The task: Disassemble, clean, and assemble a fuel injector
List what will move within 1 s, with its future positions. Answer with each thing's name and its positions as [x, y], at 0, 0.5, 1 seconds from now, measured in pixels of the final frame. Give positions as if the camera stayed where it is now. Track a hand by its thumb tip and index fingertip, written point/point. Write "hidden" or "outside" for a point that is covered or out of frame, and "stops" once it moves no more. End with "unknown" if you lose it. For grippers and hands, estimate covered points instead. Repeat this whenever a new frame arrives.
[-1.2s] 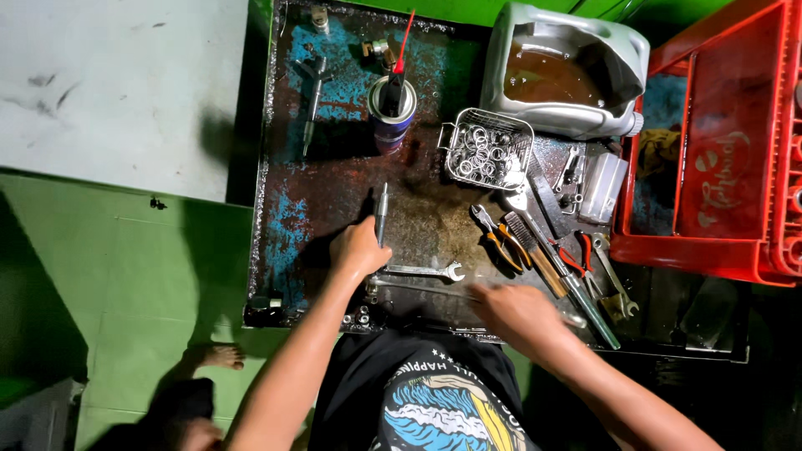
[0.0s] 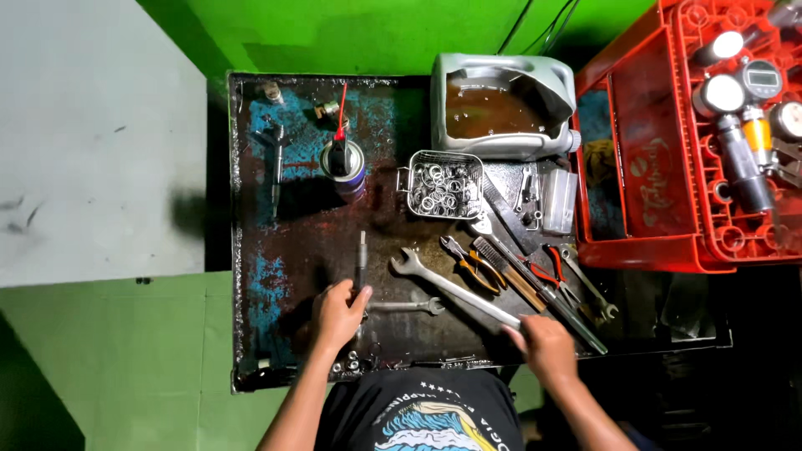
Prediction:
metal fuel injector: [361, 273] [389, 304] [411, 318]
large silver open-end wrench: [470, 297] [429, 292] [440, 309]
left hand: [369, 284]/[350, 302] [382, 273]/[395, 292] [405, 299]/[414, 309]
right hand: [505, 327]/[522, 327] [444, 322]/[439, 287] [378, 310]/[381, 302]

